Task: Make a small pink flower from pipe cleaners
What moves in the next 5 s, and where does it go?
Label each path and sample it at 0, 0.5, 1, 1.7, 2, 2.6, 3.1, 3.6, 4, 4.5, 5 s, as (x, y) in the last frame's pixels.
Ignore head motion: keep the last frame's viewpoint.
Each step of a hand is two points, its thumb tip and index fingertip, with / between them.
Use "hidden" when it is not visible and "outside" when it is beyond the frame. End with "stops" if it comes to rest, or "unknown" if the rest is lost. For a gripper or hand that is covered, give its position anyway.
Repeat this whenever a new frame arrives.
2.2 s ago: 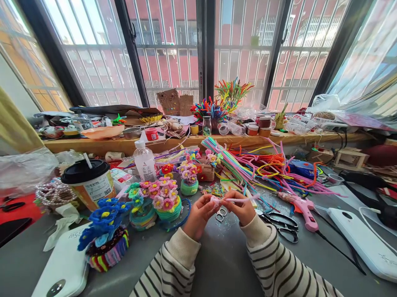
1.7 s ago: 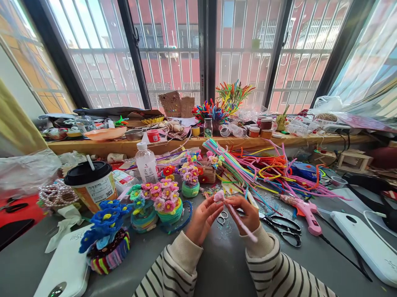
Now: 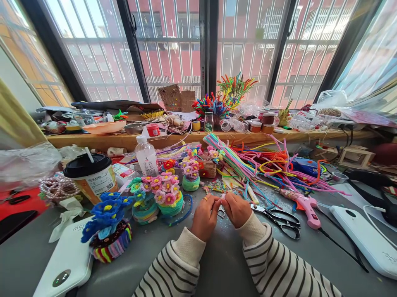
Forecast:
left hand: (220, 203)/(224, 205) (221, 203)/(224, 209) (220, 202)/(222, 211) (214, 200)/(219, 194) (217, 201)/(220, 193) (217, 199)/(218, 195) (218, 201)/(220, 198) (221, 203)/(219, 198) (220, 199)/(218, 195) (225, 207)/(222, 204) (220, 202)/(220, 199)
right hand: (223, 200)/(224, 205) (223, 202)/(223, 208) (225, 203)/(225, 212) (224, 200)/(224, 203) (222, 200)/(220, 199) (224, 199)/(222, 200) (223, 201)/(222, 206) (224, 199)/(225, 206) (226, 196)/(224, 203) (222, 205)/(225, 210) (228, 191)/(224, 197)

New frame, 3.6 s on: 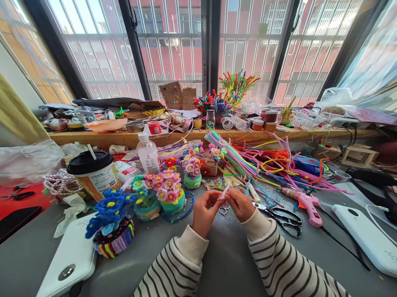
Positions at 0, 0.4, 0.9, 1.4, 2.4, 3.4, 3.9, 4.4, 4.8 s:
pink pipe cleaner flower with stem: (223, 196) (220, 193) (223, 200) (223, 197) (225, 205) (227, 206) (233, 210) stops
left hand: (223, 201)/(221, 195) (221, 197)/(220, 193) (226, 205)/(223, 202) (221, 200)/(221, 197) (218, 194)/(232, 208) (225, 199)/(237, 219) (234, 211)/(240, 229) (239, 219)/(236, 228) (240, 220)/(237, 228)
right hand: (226, 197)/(226, 204) (227, 194)/(226, 201) (224, 203)/(227, 208) (230, 189)/(226, 195) (226, 192)/(226, 200) (238, 183)/(238, 187) (238, 185)/(243, 192) stops

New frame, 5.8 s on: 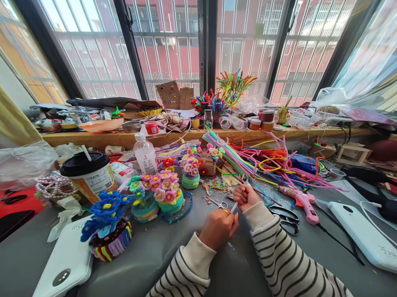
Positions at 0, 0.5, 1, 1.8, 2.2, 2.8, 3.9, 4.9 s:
pink pipe cleaner flower with stem: (234, 208) (233, 208) (206, 184) (206, 186) (204, 187) (207, 190) (212, 196) (209, 195)
small silver scissors: (217, 204) (217, 204) (219, 208) (223, 193) (224, 193) (222, 193) (218, 202) (218, 202)
left hand: (237, 218)/(233, 224) (235, 216)/(231, 223) (201, 192)/(213, 197) (207, 193)/(215, 200) (206, 191)/(206, 186) (209, 191)/(211, 187) (211, 192)/(216, 200) (209, 192)/(212, 199)
right hand: (239, 184)/(246, 191) (239, 181)/(244, 190) (222, 209)/(223, 206) (221, 203)/(222, 202) (221, 198)/(224, 197) (219, 197)/(222, 201) (214, 206)/(222, 211) (215, 205)/(222, 213)

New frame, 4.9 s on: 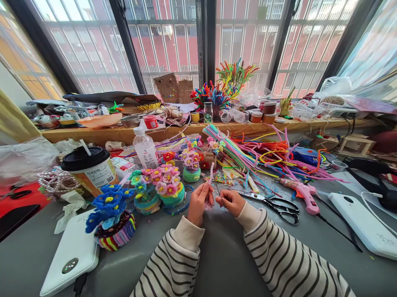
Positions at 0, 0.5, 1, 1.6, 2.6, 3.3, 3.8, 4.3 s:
left hand: (209, 184)/(213, 192) (212, 186)/(215, 194) (211, 184)/(214, 187) (214, 186)/(216, 192) (214, 186)/(215, 193) (215, 187)/(216, 195) stops

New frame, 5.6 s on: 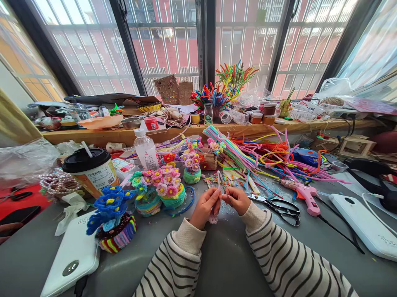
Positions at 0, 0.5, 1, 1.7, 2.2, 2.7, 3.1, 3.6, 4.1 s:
pink pipe cleaner flower with stem: (218, 196) (218, 196) (219, 196) (211, 188) (213, 197) stops
small silver scissors: (224, 189) (224, 189) (226, 185) (230, 181) (222, 192) stops
left hand: (219, 191)/(220, 199) (219, 191)/(220, 200) (220, 192)/(221, 201) (213, 187)/(213, 186) (217, 190)/(215, 195) stops
right hand: (221, 195)/(230, 201) (222, 195)/(230, 201) (224, 191)/(232, 198) (231, 184)/(234, 194) (220, 200)/(227, 204) (218, 199)/(226, 205) (217, 200)/(227, 204) (221, 197)/(226, 206) (218, 198)/(228, 203)

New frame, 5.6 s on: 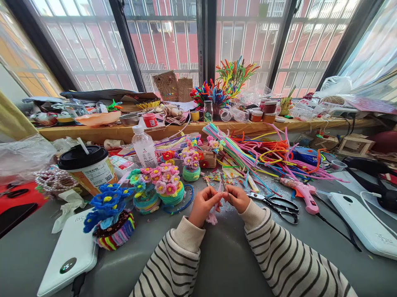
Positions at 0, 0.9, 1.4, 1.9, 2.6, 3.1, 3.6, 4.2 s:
right hand: (223, 193)/(228, 199) (224, 192)/(229, 198) (223, 192)/(229, 198) (224, 191)/(225, 198) (230, 190)/(226, 199) (227, 192)/(223, 199) stops

